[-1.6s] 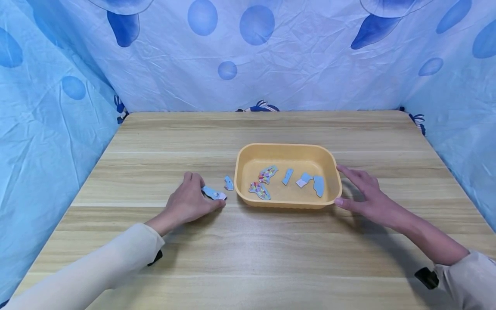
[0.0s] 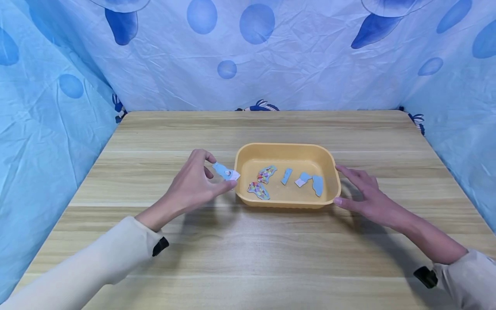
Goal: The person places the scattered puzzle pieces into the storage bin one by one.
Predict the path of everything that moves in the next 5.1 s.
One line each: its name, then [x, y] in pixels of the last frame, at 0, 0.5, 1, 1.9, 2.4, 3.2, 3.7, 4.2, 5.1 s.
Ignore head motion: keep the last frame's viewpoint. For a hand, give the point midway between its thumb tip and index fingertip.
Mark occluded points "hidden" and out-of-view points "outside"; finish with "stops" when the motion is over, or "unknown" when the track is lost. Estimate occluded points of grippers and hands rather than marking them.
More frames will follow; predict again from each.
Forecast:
long blue and white puzzle piece: [226, 172] [243, 166] [255, 163] [277, 163] [284, 170] [289, 181] [290, 186] [281, 193] [281, 193]
left hand: [220, 172] [237, 167] [249, 164] [273, 164] [278, 171] [283, 182] [286, 188] [282, 186] [267, 172]

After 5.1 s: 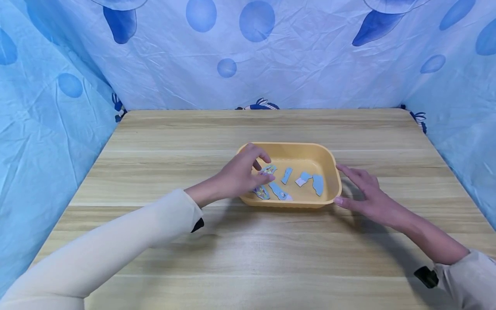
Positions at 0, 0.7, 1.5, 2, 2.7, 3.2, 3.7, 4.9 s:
small blue puzzle piece: [228, 181] [228, 181] [228, 181] [228, 181] [229, 180] [228, 181] [228, 181] [224, 163]
left hand: [267, 171] [228, 148] [221, 165] [224, 176] [225, 183] [224, 185] [225, 184] [220, 165]

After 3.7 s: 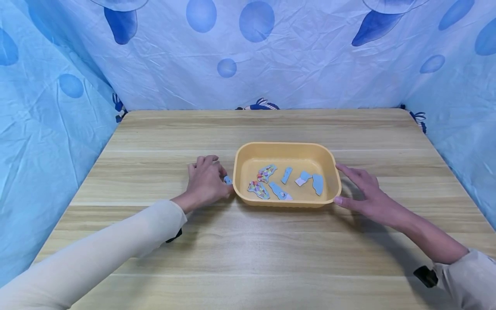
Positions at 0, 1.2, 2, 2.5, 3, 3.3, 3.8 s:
small blue puzzle piece: [228, 180] [224, 162] [244, 154] [271, 154] [293, 162] [301, 172] hidden
left hand: [225, 184] [220, 165] [242, 156] [269, 158] [292, 166] [297, 179] unknown

